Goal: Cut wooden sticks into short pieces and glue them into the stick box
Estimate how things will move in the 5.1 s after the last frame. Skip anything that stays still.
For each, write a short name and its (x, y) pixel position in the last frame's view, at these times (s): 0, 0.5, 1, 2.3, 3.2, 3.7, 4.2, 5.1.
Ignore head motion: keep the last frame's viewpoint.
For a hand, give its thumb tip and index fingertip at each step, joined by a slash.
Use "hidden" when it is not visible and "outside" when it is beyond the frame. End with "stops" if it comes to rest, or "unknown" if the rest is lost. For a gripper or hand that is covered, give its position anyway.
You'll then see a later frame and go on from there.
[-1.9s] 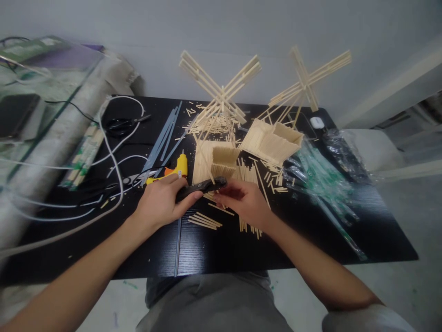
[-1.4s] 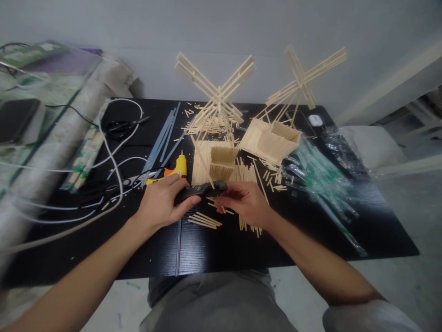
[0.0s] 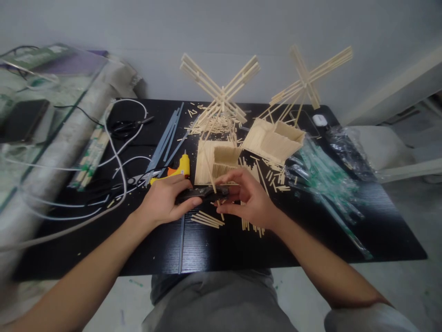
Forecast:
black cutting shears: (203, 193) (202, 196) (177, 167) (207, 191) (183, 189) (179, 196) (186, 197) (186, 198)
thin wooden stick: (213, 185) (223, 209) (213, 208) hidden (202, 196) stops
left hand: (198, 197)/(190, 195) (200, 198)/(185, 200) (190, 178)/(189, 181) (200, 196)/(202, 189) (178, 195)/(180, 185) (169, 205)/(167, 192) (174, 205)/(173, 190) (161, 204)/(169, 199)
right hand: (217, 213)/(221, 187) (217, 210)/(212, 191) (208, 221)/(201, 200) (199, 199)/(201, 192) (198, 202)/(199, 185) (199, 201)/(201, 183) stops

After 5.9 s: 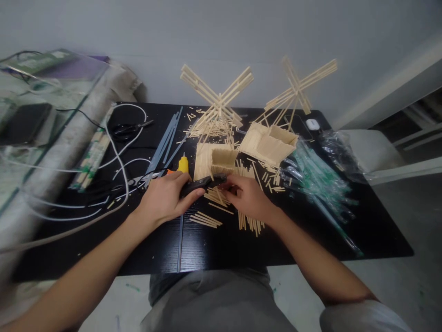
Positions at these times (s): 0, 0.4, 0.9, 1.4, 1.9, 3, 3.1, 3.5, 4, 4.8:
black cutting shears: (198, 184) (197, 187) (199, 190) (198, 190) (199, 195) (190, 176) (191, 176) (192, 177) (193, 178) (191, 174)
thin wooden stick: (216, 188) (214, 192) (215, 197) (214, 200) (216, 206) hidden hidden hidden hidden hidden
thin wooden stick: (258, 182) (258, 182) (258, 182) (258, 182) (258, 182) (258, 182) (258, 182) (258, 182) (258, 182) (252, 188)
left hand: (202, 189)/(187, 190) (200, 190)/(186, 194) (199, 196)/(192, 194) (198, 196)/(189, 198) (203, 199)/(187, 201) (190, 179)/(183, 188) (190, 180)/(183, 189) (191, 181)/(182, 190) (192, 182)/(183, 190) (190, 179)/(182, 187)
right hand: (223, 193)/(217, 190) (210, 199)/(213, 197) (211, 205)/(214, 205) (211, 209)/(212, 202) (213, 213)/(209, 192) (215, 193)/(210, 189) (219, 190)/(211, 189) (249, 183)/(250, 181) (265, 181)/(266, 179) (252, 184)/(247, 185)

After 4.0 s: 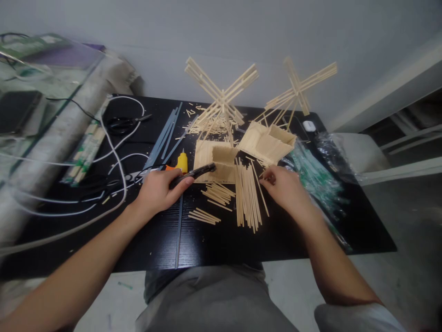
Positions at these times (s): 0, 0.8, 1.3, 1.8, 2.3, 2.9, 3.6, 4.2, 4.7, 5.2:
black cutting shears: (192, 174) (190, 170) (191, 171) (198, 179) (200, 180) (200, 182) (200, 181) (201, 187) stops
thin wooden stick: (260, 189) (255, 185) (229, 187) (230, 193) (227, 192) (228, 193) (227, 193) (229, 204) (230, 209) (230, 211)
left hand: (192, 178)/(181, 187) (189, 175)/(181, 183) (189, 177)/(184, 174) (196, 186)/(190, 181) (198, 188)/(195, 181) (201, 190)/(194, 186) (200, 189)/(193, 186) (200, 196)/(191, 193) (200, 196)/(196, 192) (199, 193)/(190, 197)
right hand: (263, 180)/(263, 178) (252, 181)/(246, 183) (220, 181)/(211, 182) (215, 183)/(216, 182) (211, 181)/(215, 187) (211, 182)/(216, 190) (212, 183)/(216, 191) (215, 189)/(213, 198) stops

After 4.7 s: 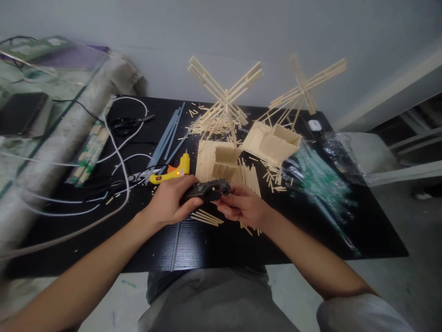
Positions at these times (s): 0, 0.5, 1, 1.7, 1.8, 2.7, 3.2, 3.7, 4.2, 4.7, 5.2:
black cutting shears: (204, 190) (204, 187) (204, 188) (191, 170) (195, 174) (203, 180) (203, 180) (202, 179) (203, 180) (196, 167) (164, 155)
thin wooden stick: (233, 211) (234, 213) (234, 215) (234, 199) (234, 197) (233, 198) (233, 199) (233, 199) (234, 199) (232, 197) (202, 177)
left hand: (203, 198)/(198, 193) (202, 194)/(193, 198) (203, 195)/(194, 198) (185, 173)/(190, 193) (193, 181)/(191, 189) (205, 188)/(188, 180) (206, 188)/(189, 177) (204, 187)/(188, 180) (206, 188)/(189, 178) (195, 172)/(191, 190) (181, 167)/(188, 176)
right hand: (220, 192)/(217, 203) (220, 189)/(218, 200) (220, 189)/(219, 202) (225, 182)/(218, 171) (224, 183)/(219, 175) (219, 184)/(219, 188) (220, 184)/(219, 188) (219, 184)/(218, 186) (220, 183)/(218, 187) (219, 182)/(214, 178) (238, 166)/(244, 170)

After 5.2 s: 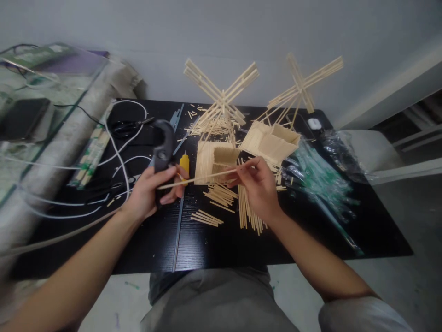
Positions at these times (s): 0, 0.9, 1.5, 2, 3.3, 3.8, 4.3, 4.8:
black cutting shears: (162, 157) (145, 152) (197, 180) (194, 189) (184, 201) (180, 184) (195, 180) (198, 185)
thin wooden stick: (200, 178) (185, 182) (200, 192) (201, 196) (193, 187) (181, 158) (200, 158) (204, 166)
left hand: (179, 168)/(186, 177) (179, 163)/(176, 172) (191, 190)/(197, 186) (188, 194)/(197, 188) (162, 208)/(167, 205) (177, 189)/(172, 179) (196, 183)/(184, 188) (198, 189)/(186, 191)
right hand: (236, 166)/(242, 170) (211, 191)/(209, 191) (198, 203)/(198, 200) (197, 205)/(196, 198) (200, 203)/(199, 187) (208, 197)/(210, 190) (219, 187)/(216, 185) (208, 197)/(212, 195)

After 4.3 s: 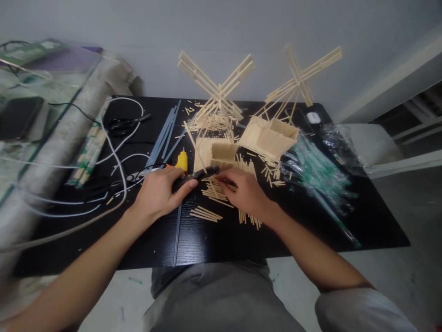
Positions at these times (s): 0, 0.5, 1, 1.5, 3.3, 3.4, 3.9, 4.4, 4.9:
black cutting shears: (193, 177) (196, 182) (195, 198) (198, 193) hidden (198, 190) (203, 196) (199, 201) (168, 195)
thin wooden stick: (198, 155) (202, 163) (201, 185) (208, 182) (202, 193) hidden hidden hidden (202, 195)
left hand: (194, 180)/(183, 185) (196, 186)/(185, 188) (191, 205)/(194, 198) (196, 196)/(187, 194) unknown
right hand: (218, 183)/(214, 181) (206, 194)/(210, 191) (210, 219)/(209, 215) (210, 212)/(210, 178) (201, 199)/(207, 191) (200, 196)/(205, 192) (206, 195)/(205, 198) (204, 198)/(203, 196) (198, 202)/(199, 181)

